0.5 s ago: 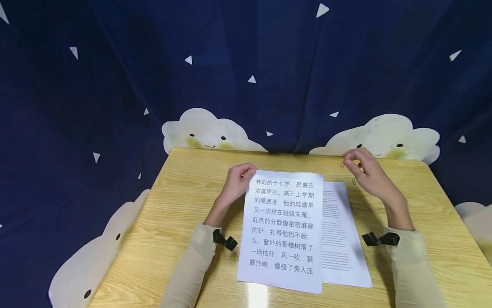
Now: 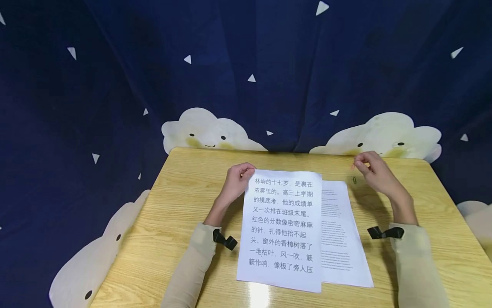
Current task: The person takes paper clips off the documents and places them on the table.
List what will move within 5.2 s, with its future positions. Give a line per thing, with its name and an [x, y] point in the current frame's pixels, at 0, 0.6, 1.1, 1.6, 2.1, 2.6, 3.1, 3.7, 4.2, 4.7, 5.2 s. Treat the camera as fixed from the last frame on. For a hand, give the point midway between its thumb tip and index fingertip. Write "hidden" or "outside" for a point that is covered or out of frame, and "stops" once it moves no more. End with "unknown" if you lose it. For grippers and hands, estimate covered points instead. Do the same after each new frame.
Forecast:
document with large Chinese text: [282, 228] [281, 228] [280, 229] [280, 228] [275, 222] [257, 223] [246, 218] [238, 216] stops
red paper clip: [353, 167] [358, 175] [361, 179] [362, 180] [363, 180] hidden hidden hidden hidden hidden hidden
left hand: [257, 171] [257, 172] [257, 172] [257, 172] [251, 169] [235, 172] [225, 171] [225, 170] [229, 170] [281, 172] [298, 180]
right hand: [358, 163] [362, 171] [365, 176] [368, 175] [369, 169] [366, 170] [361, 175] [359, 179] [356, 182] stops

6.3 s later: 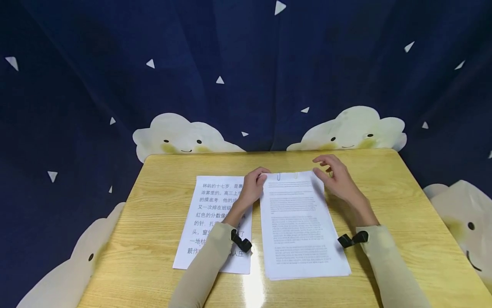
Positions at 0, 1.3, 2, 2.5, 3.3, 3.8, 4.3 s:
yellow paper clip: [296, 175] [303, 172] [305, 172] stops

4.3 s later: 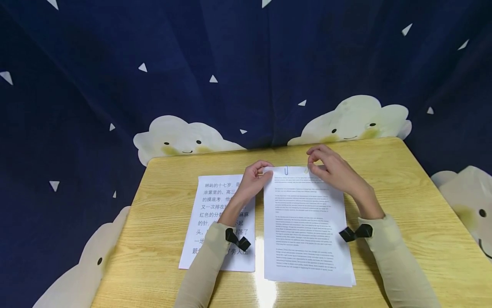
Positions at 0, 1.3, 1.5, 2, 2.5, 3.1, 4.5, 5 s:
yellow paper clip: [309, 169] [309, 168] [309, 168] [310, 167] [310, 167] [315, 164] [332, 161] [336, 161]
right hand: [311, 166] [311, 165] [311, 164] [312, 163] [312, 162] [316, 160] [333, 156] [337, 156]

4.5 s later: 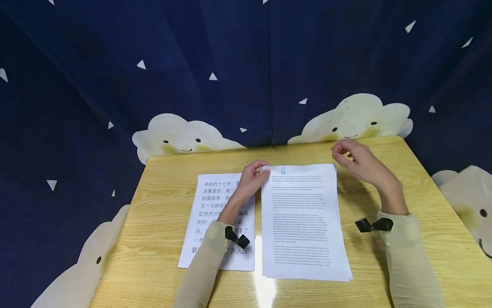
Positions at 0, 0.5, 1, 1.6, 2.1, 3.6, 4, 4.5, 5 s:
yellow paper clip: [333, 160] [336, 160] [339, 162] [337, 168] [337, 172] hidden hidden hidden hidden
right hand: [334, 155] [338, 155] [342, 159] [339, 165] [339, 169] [342, 167] [337, 160] [330, 159] [316, 163]

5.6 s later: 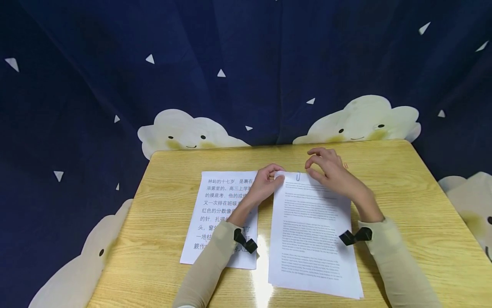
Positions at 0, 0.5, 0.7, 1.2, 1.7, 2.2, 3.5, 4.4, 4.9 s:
blue paper clip: [298, 177] [300, 178] [300, 178] [301, 179] [301, 179] [302, 177] [302, 174] [313, 168] [325, 165]
right hand: [309, 170] [304, 173] [304, 173] [304, 175] [305, 174] [306, 173] [306, 171] [317, 165] [329, 161]

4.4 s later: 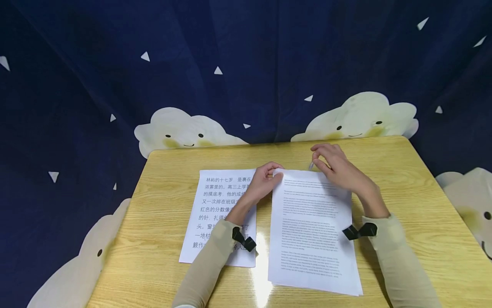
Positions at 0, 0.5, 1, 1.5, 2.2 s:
paper stack with small print: [314, 229] [310, 226] [308, 222] stops
blue paper clip: [311, 166] [323, 162] [330, 162] [338, 161] [346, 169]
left hand: [286, 172] [282, 171] [279, 169] stops
right hand: [315, 163] [327, 159] [334, 158] [343, 157] [349, 165]

